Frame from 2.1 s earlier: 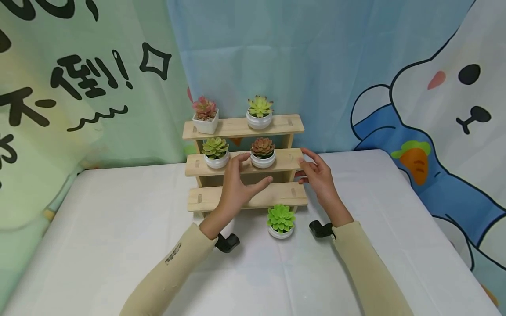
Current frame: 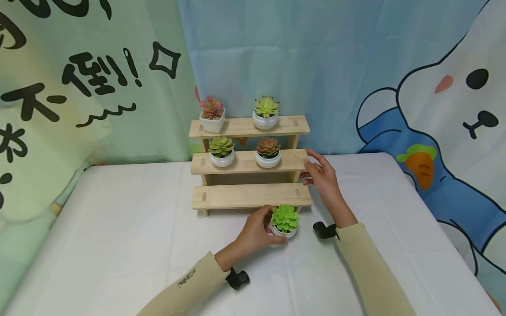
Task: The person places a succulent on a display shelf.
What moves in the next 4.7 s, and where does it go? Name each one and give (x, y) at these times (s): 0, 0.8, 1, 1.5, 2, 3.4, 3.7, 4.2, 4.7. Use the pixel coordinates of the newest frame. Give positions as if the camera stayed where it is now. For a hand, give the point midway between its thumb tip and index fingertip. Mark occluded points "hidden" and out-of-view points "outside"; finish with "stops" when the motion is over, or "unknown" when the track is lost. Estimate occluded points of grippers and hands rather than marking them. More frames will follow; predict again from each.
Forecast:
bright green succulent in round white pot: (285, 221) (286, 223) (281, 221) (270, 216) (258, 208) (248, 188) stops
left hand: (298, 220) (298, 221) (294, 219) (283, 214) (273, 207) (264, 188) stops

